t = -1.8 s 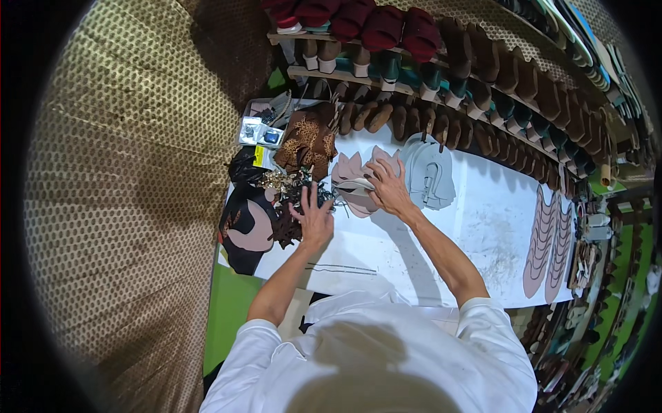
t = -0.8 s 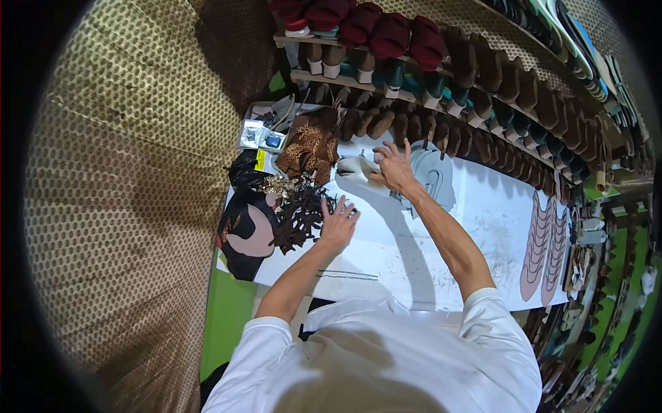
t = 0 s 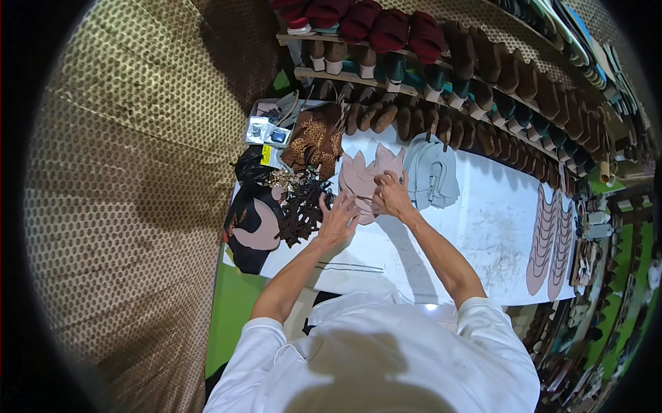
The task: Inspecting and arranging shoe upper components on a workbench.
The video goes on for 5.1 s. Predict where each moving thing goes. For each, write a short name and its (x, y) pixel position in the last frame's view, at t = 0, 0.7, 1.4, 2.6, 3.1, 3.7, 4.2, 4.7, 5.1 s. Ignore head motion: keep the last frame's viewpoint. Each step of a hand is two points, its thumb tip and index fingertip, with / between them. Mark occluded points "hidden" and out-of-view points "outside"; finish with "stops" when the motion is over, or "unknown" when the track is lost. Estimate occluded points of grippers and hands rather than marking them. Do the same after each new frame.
pink U-shaped shoe upper piece: (372, 182) (404, 115) (411, 260) stops
thin black strip: (350, 269) (350, 269) (350, 269) (406, 279) (427, 269) (423, 267) (424, 269) (422, 257) (421, 256)
left hand: (355, 220)/(357, 214) (368, 221)/(369, 202) (358, 271)/(360, 261) (383, 275)/(383, 270) (398, 258)/(400, 256) (382, 251)/(390, 243) stops
right hand: (374, 199)/(376, 194) (423, 136)/(421, 130) (411, 278)/(412, 278) (430, 281)/(432, 280) (450, 281)/(451, 281) (419, 266)/(420, 262) (401, 259)/(403, 256) (399, 239)/(401, 237) (398, 239)/(400, 237)

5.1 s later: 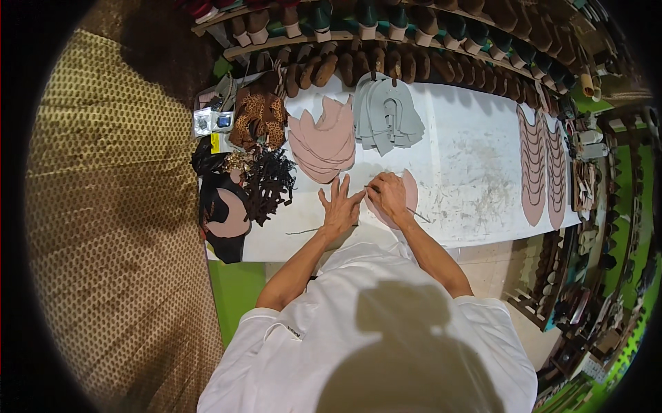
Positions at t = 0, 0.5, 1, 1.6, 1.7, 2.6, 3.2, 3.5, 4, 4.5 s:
left hand: (355, 208)/(365, 193) (355, 205)/(366, 187) (357, 205)/(365, 186) (359, 204)/(367, 187) (359, 204)/(368, 188) (361, 201)/(374, 190) (359, 203)/(375, 191) (362, 201)/(373, 190) (370, 207)/(376, 193) (370, 207)/(376, 193)
right hand: (369, 190)/(371, 187) (369, 189)/(372, 186) (383, 197)/(385, 193) (383, 195)/(386, 194) (384, 196)/(385, 194) (380, 199)/(382, 197) (379, 199)/(382, 197) (379, 198)/(382, 197) (385, 202)/(388, 198) (386, 204)/(388, 204)

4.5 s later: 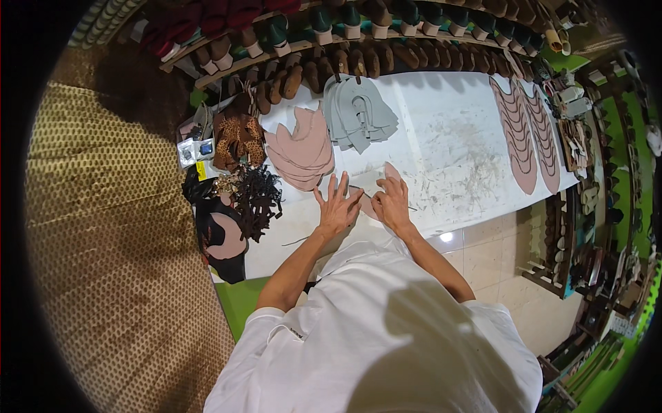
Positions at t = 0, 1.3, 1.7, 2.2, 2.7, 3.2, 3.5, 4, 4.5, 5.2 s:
left hand: (359, 206)/(362, 191) (363, 211)/(369, 197) (364, 212)/(367, 197) (362, 211)/(366, 196) (362, 212)/(368, 200) (365, 213)/(372, 199) (367, 212)/(372, 198) (369, 211)/(374, 199) stops
right hand: (374, 200)/(377, 199) (374, 205)/(378, 202) (384, 211)/(384, 205) (384, 202)/(386, 200) (385, 202)/(385, 200) (384, 199)/(385, 196) (384, 197)/(384, 196) (384, 196)/(384, 194) (383, 195)/(383, 194) (396, 202)/(398, 197)

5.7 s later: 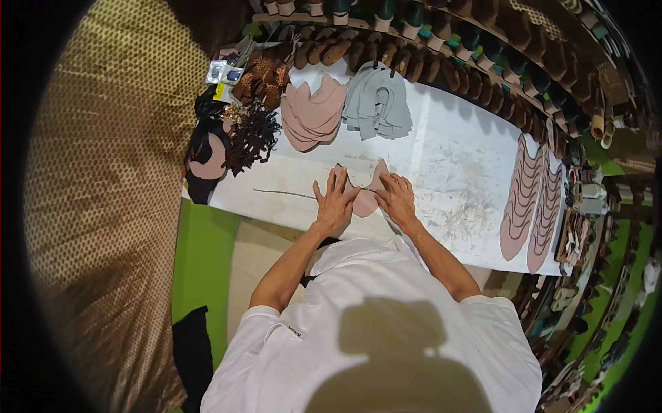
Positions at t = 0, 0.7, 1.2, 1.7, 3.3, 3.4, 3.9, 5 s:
left hand: (348, 203)/(359, 189) (350, 206)/(359, 190) (353, 203)/(362, 191) (357, 203)/(366, 190) (360, 203)/(371, 187) (360, 203)/(372, 187) (361, 202)/(371, 189) (363, 198)/(373, 185)
right hand: (376, 199)/(379, 195) (381, 187)/(382, 185) (381, 187)/(381, 185) (380, 185)/(379, 183) (379, 184)/(379, 180) (380, 187)/(381, 181) (385, 183)/(387, 181) (379, 176)/(378, 173)

